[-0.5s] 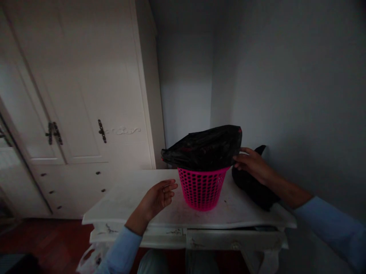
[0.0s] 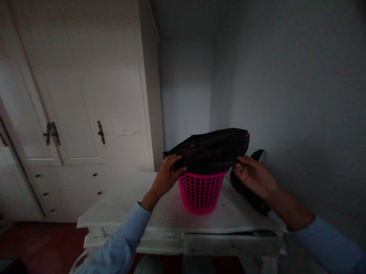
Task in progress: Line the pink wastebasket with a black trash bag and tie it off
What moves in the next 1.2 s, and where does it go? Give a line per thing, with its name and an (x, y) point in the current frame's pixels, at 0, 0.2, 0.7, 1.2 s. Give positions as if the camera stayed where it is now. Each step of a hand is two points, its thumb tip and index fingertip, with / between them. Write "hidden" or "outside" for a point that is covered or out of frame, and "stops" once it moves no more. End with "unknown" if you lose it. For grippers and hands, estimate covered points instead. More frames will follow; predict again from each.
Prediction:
open black trash bag: (208, 153) (210, 155) (208, 175) (204, 174)
left hand: (185, 168)/(182, 158) (188, 181)/(187, 172) (180, 186)/(181, 184) (181, 159)/(181, 156)
right hand: (236, 159)/(243, 158) (241, 166)/(245, 163) (240, 191)/(241, 187) (234, 161)/(232, 158)

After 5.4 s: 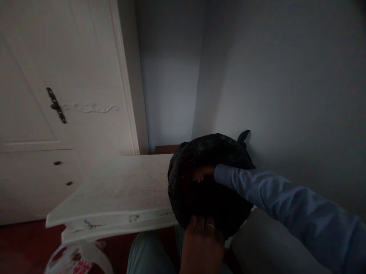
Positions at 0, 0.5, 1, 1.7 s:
open black trash bag: (209, 185) (209, 186) (198, 177) (188, 152)
pink plastic wastebasket: (203, 190) (204, 191) (195, 183) (186, 173)
left hand: (214, 228)/(211, 237) (215, 229)/(212, 237) (206, 215)/(207, 222) (188, 161)/(187, 154)

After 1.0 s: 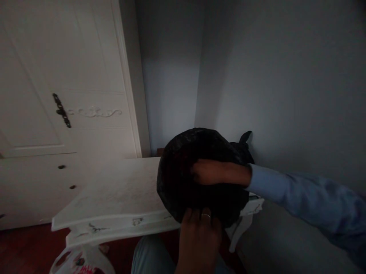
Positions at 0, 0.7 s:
open black trash bag: (201, 178) (191, 154)
pink plastic wastebasket: (198, 184) (190, 175)
left hand: (210, 217)/(211, 224) (191, 162)/(190, 156)
right hand: (197, 179)/(196, 183) (228, 182)/(222, 183)

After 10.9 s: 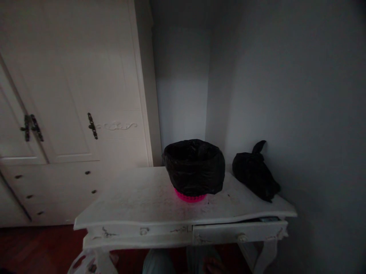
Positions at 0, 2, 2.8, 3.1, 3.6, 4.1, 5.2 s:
open black trash bag: (194, 166) (194, 163) (191, 159) (190, 156) (191, 156) (187, 154) (190, 159)

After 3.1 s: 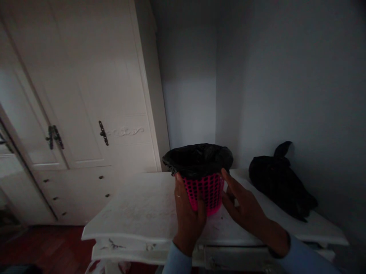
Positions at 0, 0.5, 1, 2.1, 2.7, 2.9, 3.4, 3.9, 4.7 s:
left hand: (199, 196)/(180, 179) (193, 181)/(177, 164) (206, 186)/(208, 173) (185, 181)/(192, 179) (188, 179)/(201, 179) (192, 179)/(206, 180) (197, 180)/(205, 183) (194, 178)/(204, 180) (188, 175)/(184, 151)
right hand: (224, 193)/(223, 169) (223, 181)/(223, 161) (221, 172)/(217, 150) (231, 178)/(230, 164) (230, 132)/(224, 134) (214, 138)/(207, 138) (218, 128)/(217, 131) (196, 160)/(195, 161) (213, 159)/(214, 129)

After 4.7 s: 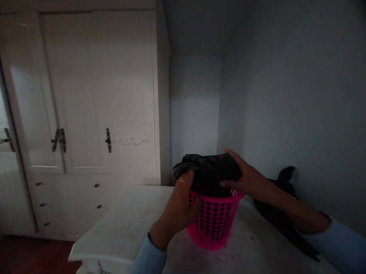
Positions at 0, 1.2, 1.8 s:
open black trash bag: (207, 174) (123, 128) (128, 241)
left hand: (195, 195)/(193, 170) (111, 182)/(99, 183) outside/(105, 255)
right hand: (221, 182)/(222, 150) (138, 93)/(129, 97) (160, 240)/(148, 227)

